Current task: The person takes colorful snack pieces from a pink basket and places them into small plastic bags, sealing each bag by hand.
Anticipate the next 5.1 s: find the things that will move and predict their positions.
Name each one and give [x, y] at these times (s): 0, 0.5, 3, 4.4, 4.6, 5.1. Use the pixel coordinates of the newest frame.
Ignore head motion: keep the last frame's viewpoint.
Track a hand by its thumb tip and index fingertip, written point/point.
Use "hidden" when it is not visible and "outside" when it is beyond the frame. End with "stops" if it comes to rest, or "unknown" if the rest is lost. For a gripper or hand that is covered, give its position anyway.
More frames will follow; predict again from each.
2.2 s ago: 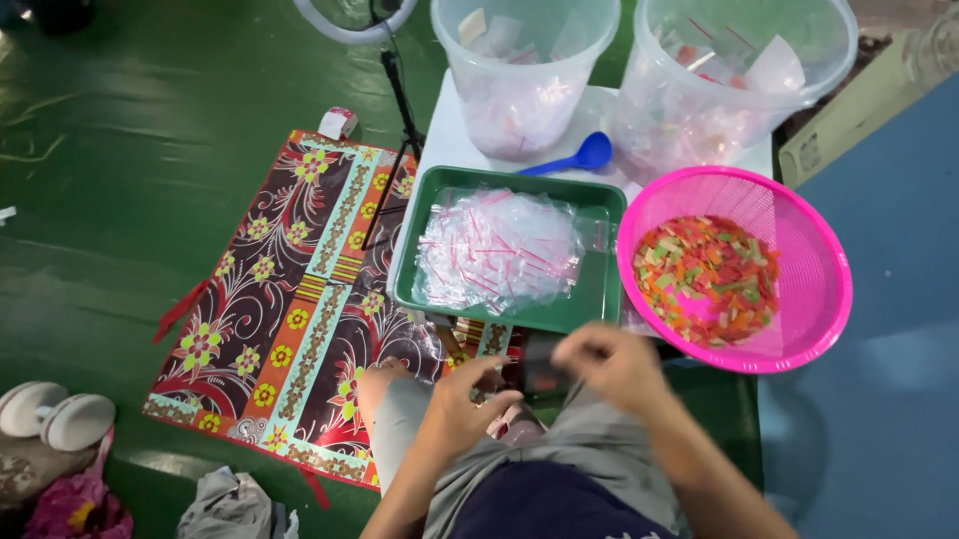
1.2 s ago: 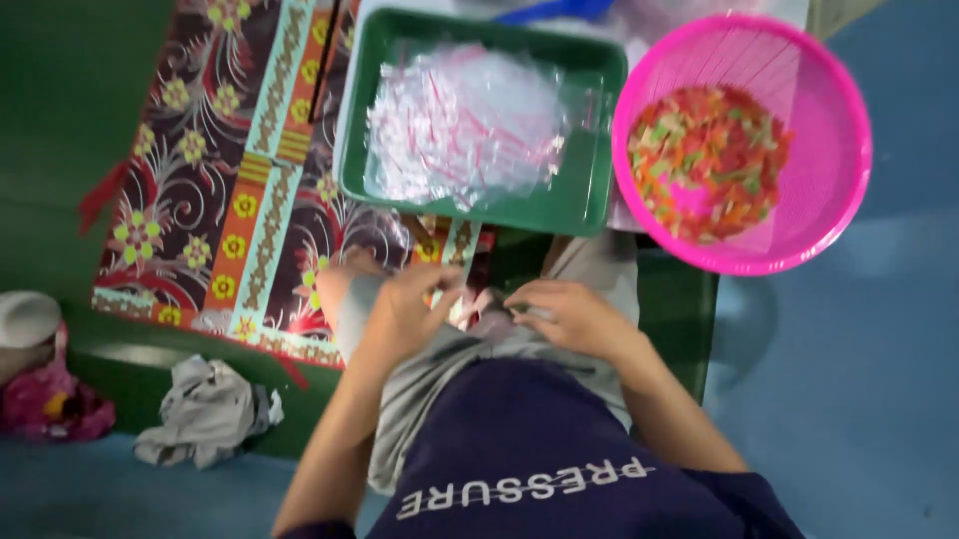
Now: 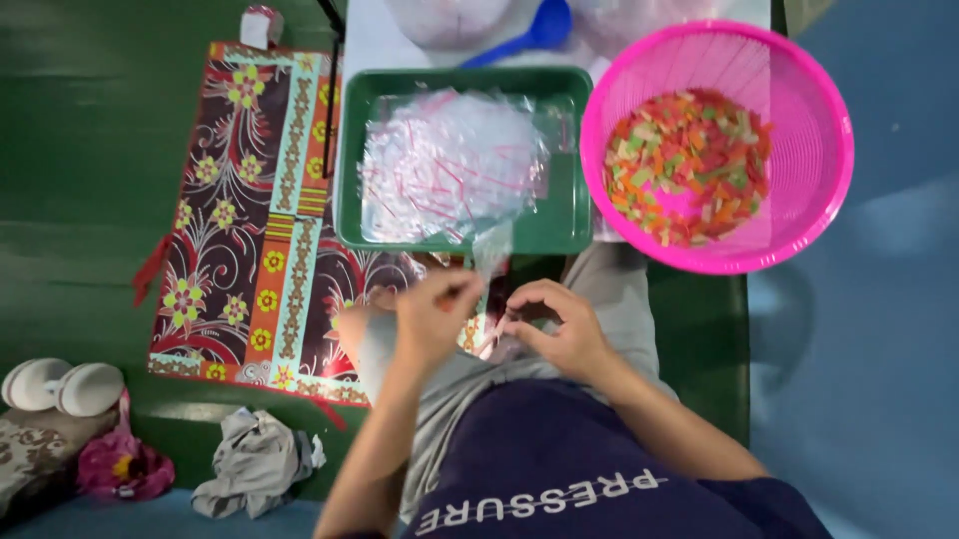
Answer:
small clear zip bag: [491, 252] [475, 312] [432, 294] [496, 192] [497, 197] [491, 283]
left hand: [484, 284]/[478, 278] [486, 329]/[484, 321] [434, 309]/[436, 308] [489, 210]/[479, 185] [486, 220]/[487, 214] [488, 300]/[485, 275]
right hand: [503, 327]/[510, 306] [487, 316]/[492, 309] unknown

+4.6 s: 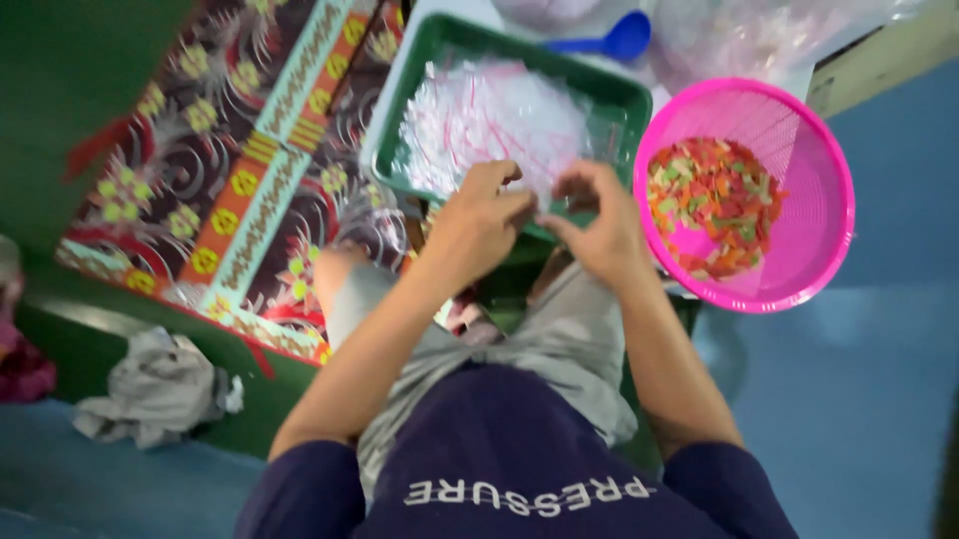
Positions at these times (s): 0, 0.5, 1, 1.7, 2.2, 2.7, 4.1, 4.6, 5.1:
small clear zip bag: [536, 192] [508, 274] [502, 297] hidden hidden hidden hidden hidden hidden
small clear zip bag: hidden hidden hidden hidden hidden hidden [491, 278] [492, 302] [496, 304]
left hand: [519, 211]/[524, 205] [502, 289]/[506, 264] [494, 303]/[500, 297] [502, 304]/[504, 283] [488, 285]/[490, 270] [555, 184]/[571, 172] [492, 307]/[489, 308] [483, 323]/[494, 305] [490, 309]/[487, 298]
right hand: [539, 216]/[561, 183] [518, 287]/[516, 278] [511, 300]/[514, 295] outside [535, 306]/[530, 292] [525, 346]/[513, 326] [510, 301]/[507, 296] [504, 315]/[510, 310] [490, 319]/[495, 276]

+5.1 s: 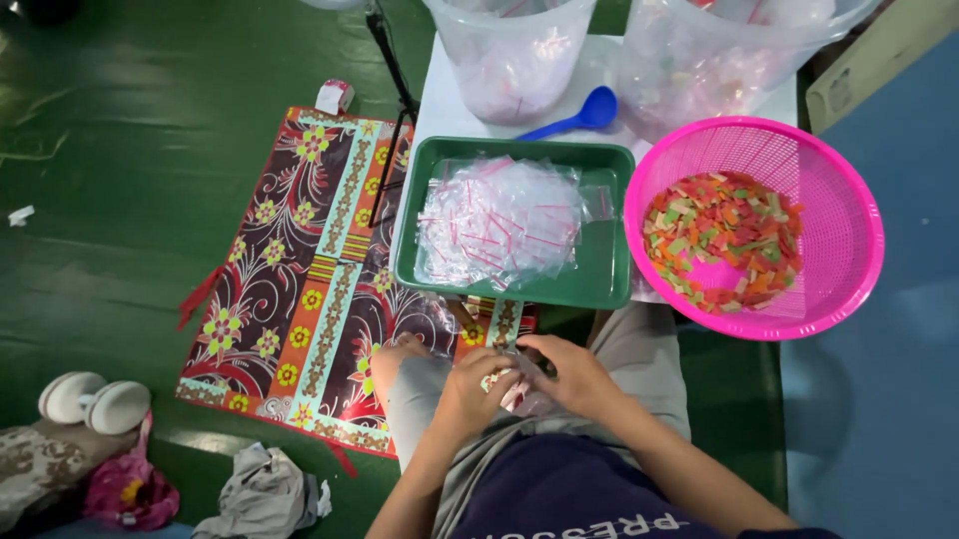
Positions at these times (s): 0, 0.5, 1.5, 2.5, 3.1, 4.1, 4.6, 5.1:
small clear zip bag: [524, 370] [516, 362] [519, 366] [544, 248] [544, 256] [526, 351] [537, 350] hidden
left hand: [518, 376]/[515, 366] [507, 369]/[506, 366] [502, 372]/[498, 364] [532, 262]/[529, 229] [531, 273]/[532, 255] [518, 359]/[523, 350] [529, 363]/[528, 342] [523, 373]/[524, 362]
right hand: [523, 385]/[519, 342] [671, 268]/[680, 257] [717, 250]/[714, 241] [574, 239]/[573, 223] [551, 256]/[556, 238] [534, 355]/[532, 346] [555, 342]/[553, 338] outside

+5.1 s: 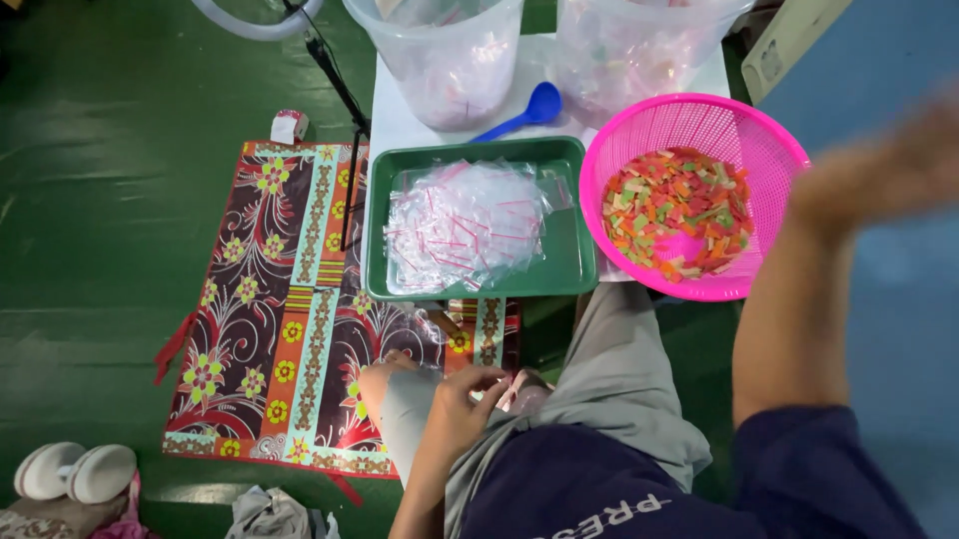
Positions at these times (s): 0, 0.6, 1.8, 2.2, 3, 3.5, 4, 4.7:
small clear zip bag: hidden hidden [443, 263] [513, 381] [516, 389] [506, 379] [513, 386] [525, 393]
left hand: [503, 387]/[503, 375] [479, 358]/[478, 346] [451, 267]/[446, 245] [504, 390]/[510, 364] [516, 393]/[513, 385] [503, 392]/[502, 379] [522, 402]/[514, 386] [513, 413]/[520, 404]
right hand: [888, 43]/[897, 19] [528, 403]/[513, 394] [523, 402]/[511, 386] [516, 401]/[507, 351] [521, 395]/[511, 372] [516, 376]/[531, 356] [518, 386]/[521, 382] [542, 389]/[541, 385]

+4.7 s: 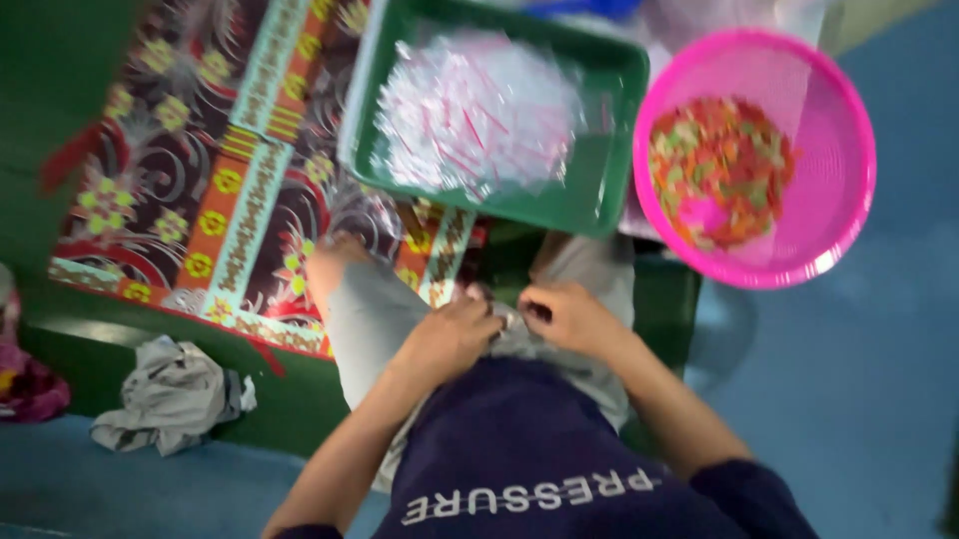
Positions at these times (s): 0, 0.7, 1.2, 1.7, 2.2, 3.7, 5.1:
small clear zip bag: [506, 316] [502, 279] [486, 262] [513, 157] [563, 143] [530, 228] hidden
red snack piece: hidden hidden hidden [729, 146] [642, 127] hidden hidden
left hand: [487, 333]/[496, 325] [490, 290]/[491, 282] [473, 276]/[475, 266] [508, 161]/[509, 150] [547, 154]/[552, 125] [509, 240]/[522, 220] [494, 274]/[493, 248]
right hand: [526, 317]/[526, 313] [704, 215]/[719, 147] [729, 168]/[726, 151] [739, 152]/[738, 127] [648, 140]/[652, 111] [533, 239]/[535, 219] outside

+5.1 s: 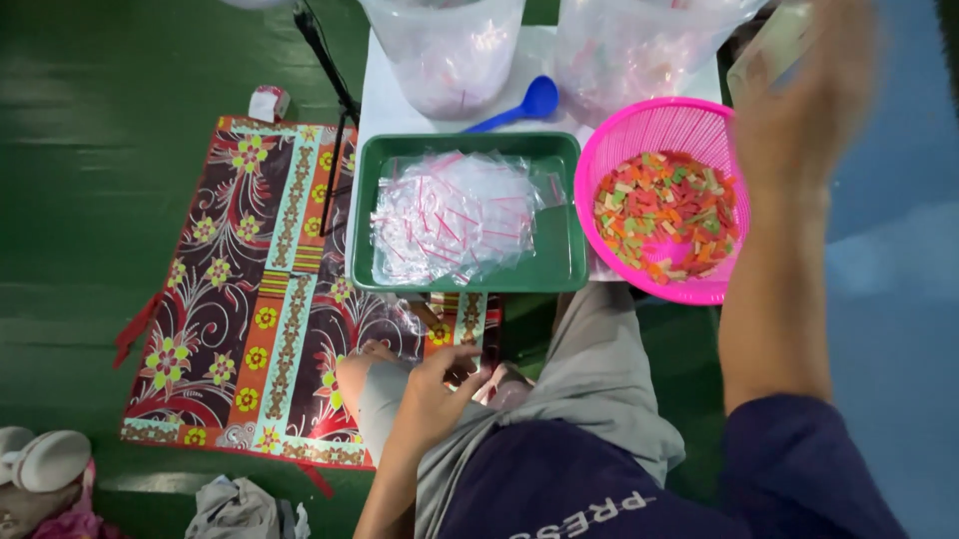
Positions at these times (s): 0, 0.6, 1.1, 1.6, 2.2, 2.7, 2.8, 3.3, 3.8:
small clear zip bag: hidden hidden hidden [484, 253] [482, 253] [478, 337] [495, 346] [497, 353] [504, 368]
small clear zip bag: hidden hidden hidden hidden [506, 256] [539, 264] stops
left hand: [482, 376]/[478, 352] [482, 284]/[476, 273] [497, 244]/[497, 246] [475, 228]/[471, 228] [459, 242]/[454, 245] [491, 358]/[486, 356] [505, 369]/[500, 367] [504, 366]/[504, 369] [493, 381]/[493, 366]
right hand: [770, 69]/[798, 26] [525, 394]/[518, 389] [549, 395]/[539, 377] [537, 353]/[533, 345] [511, 259]/[508, 239] [501, 351]/[510, 336] [501, 365]/[507, 352] [509, 361]/[506, 358] [511, 367]/[513, 365]

